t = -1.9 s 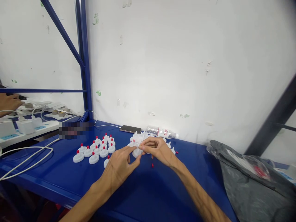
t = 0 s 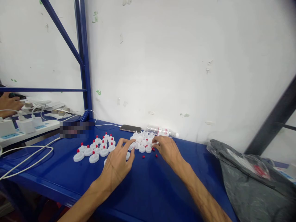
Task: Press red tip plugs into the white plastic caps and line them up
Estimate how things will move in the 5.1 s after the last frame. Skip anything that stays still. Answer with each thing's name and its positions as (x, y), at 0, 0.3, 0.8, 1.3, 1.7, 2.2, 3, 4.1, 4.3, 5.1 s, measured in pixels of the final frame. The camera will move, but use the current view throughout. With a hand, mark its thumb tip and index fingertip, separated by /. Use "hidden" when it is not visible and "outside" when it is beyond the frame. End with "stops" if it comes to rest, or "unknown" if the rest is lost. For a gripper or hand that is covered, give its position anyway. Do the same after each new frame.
white plastic cap: (155, 144) (138, 146) (136, 149) (138, 153) (138, 154) (139, 154) (139, 155) (140, 156) (140, 158) (132, 161)
red tip plug: hidden hidden hidden hidden (181, 167) hidden hidden (145, 149) (142, 152) hidden
left hand: (133, 148)/(136, 141) (139, 148)/(142, 147) (140, 151)/(139, 149) (142, 155)/(140, 148) (141, 156)/(140, 149) (143, 157)/(141, 151) (144, 157)/(142, 152) (144, 159)/(144, 153) (144, 161)/(144, 152) (135, 159)/(137, 142)
right hand: (153, 145)/(151, 144) (140, 147)/(141, 144) (154, 151)/(158, 152) (155, 155)/(157, 153) (173, 156)/(176, 155) (166, 160)/(169, 159) unknown

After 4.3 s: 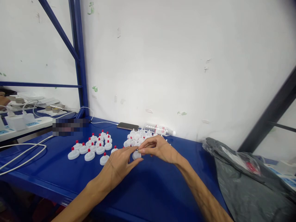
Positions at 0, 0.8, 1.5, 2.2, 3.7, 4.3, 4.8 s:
white plastic cap: (136, 155) (128, 159) (129, 159) hidden hidden hidden hidden
white plastic cap: (164, 151) (164, 151) (134, 151) (133, 146) (137, 160) stops
white plastic cap: hidden hidden hidden hidden (168, 148) (142, 152) (139, 150)
red tip plug: hidden hidden (143, 142) (142, 142) (137, 154) stops
left hand: (141, 159)/(141, 150) (132, 157)/(134, 140) (139, 154)/(140, 145) (134, 151)/(136, 140) (133, 149)/(138, 142) (142, 159)/(144, 146) (139, 155)/(142, 143)
right hand: (140, 152)/(139, 151) (159, 140)/(161, 141) (142, 142)/(139, 148) (143, 141)/(142, 142) (168, 140)/(171, 141) (145, 143)/(144, 146) (172, 147)/(175, 145)

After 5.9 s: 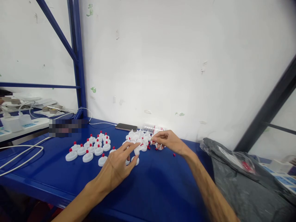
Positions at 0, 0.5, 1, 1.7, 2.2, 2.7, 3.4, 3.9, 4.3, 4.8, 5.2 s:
white plastic cap: (137, 150) (138, 150) (139, 150) (149, 157) (145, 158) stops
white plastic cap: hidden hidden hidden hidden hidden (162, 146) (139, 150) stops
red tip plug: (152, 139) (142, 146) (145, 147) (149, 151) (146, 152) stops
red tip plug: (174, 155) (174, 155) (174, 155) (174, 155) (174, 155) (174, 155) (174, 155) (162, 149) (150, 142) (142, 146) (141, 145)
left hand: (136, 155)/(141, 144) (136, 155)/(142, 143) (138, 156)/(142, 143) (132, 148)/(137, 140) (132, 150)/(137, 142) (133, 150)/(138, 145) (139, 157)/(142, 146) (139, 156)/(141, 144) (138, 156)/(141, 144) (139, 156)/(141, 144) (139, 157)/(139, 140)
right hand: (152, 139)/(152, 142) (144, 148)/(142, 149) (145, 144)/(142, 149) (146, 147)/(147, 155) (149, 142)/(147, 148) (162, 139)/(164, 141) (156, 140)/(159, 146) (167, 146)/(169, 144) (150, 141)/(151, 142) (145, 148)/(145, 147) (141, 149)/(140, 148)

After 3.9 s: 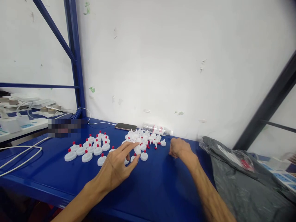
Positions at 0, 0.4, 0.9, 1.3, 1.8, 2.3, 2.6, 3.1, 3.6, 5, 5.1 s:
white plastic cap: (137, 150) (136, 149) (136, 150) (137, 150) (151, 154) stops
white plastic cap: hidden hidden hidden hidden hidden (158, 140) (159, 142) (146, 138) (134, 147) stops
red tip plug: (161, 148) (149, 141) (140, 145) (140, 144) (152, 150) stops
left hand: (137, 155)/(140, 143) (137, 155)/(140, 143) (137, 155)/(140, 143) (138, 156)/(137, 139) (125, 147)/(131, 140) (127, 149)/(132, 143) (127, 149)/(133, 144) (138, 155)/(140, 140) (136, 152)/(138, 141) (133, 152)/(137, 142) (134, 152)/(136, 143)
right hand: (166, 145)/(168, 143) (149, 140)/(150, 141) (143, 147)/(144, 146) (140, 148)/(138, 147) (150, 152)/(151, 152) (156, 140)/(158, 138) (156, 142)/(157, 142) (151, 138)/(153, 139) (159, 135)/(160, 138) (142, 147)/(142, 149) (143, 146)/(142, 148)

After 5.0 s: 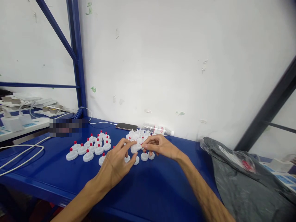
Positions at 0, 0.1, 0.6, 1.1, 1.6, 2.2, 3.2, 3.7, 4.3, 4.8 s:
white plastic cap: (135, 149) (134, 149) (135, 148) (145, 145) (159, 153) stops
white plastic cap: hidden hidden hidden hidden hidden (167, 142) (137, 149) (137, 149) (136, 150) (168, 150)
red tip plug: (142, 146) (142, 146) (142, 146) (145, 141) (160, 149) stops
red tip plug: hidden hidden hidden hidden hidden hidden (158, 143) (156, 130) (140, 144) (169, 146)
right hand: (143, 148)/(143, 149) (145, 146)/(144, 148) (144, 146)/(143, 150) (149, 140)/(145, 144) (158, 146)/(158, 150) (166, 136)/(168, 138) (159, 142)/(161, 142) (157, 132)/(155, 131) (140, 145)/(139, 144) (166, 142)/(169, 144)

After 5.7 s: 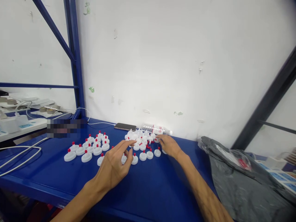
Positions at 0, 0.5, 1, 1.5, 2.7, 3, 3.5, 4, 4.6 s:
white plastic cap: hidden hidden hidden (160, 139) (153, 138) (135, 147) (134, 146) (135, 147) (159, 165)
red tip plug: hidden hidden hidden hidden hidden hidden (140, 143) (138, 143) (160, 159)
left hand: (132, 151)/(137, 141) (133, 150)/(138, 144) (132, 151)/(138, 145) (132, 151)/(138, 146) (134, 152)/(138, 143) (138, 153)/(139, 141) (135, 151)/(135, 138) (135, 151)/(135, 137) (132, 150)/(136, 140)
right hand: (157, 141)/(157, 137) (155, 143)/(156, 141) (156, 143)/(157, 141) (156, 140)/(157, 138) (155, 134)/(153, 136) (140, 142)/(137, 144) (140, 141)/(138, 143) (140, 143)/(137, 143) (158, 156)/(158, 163)

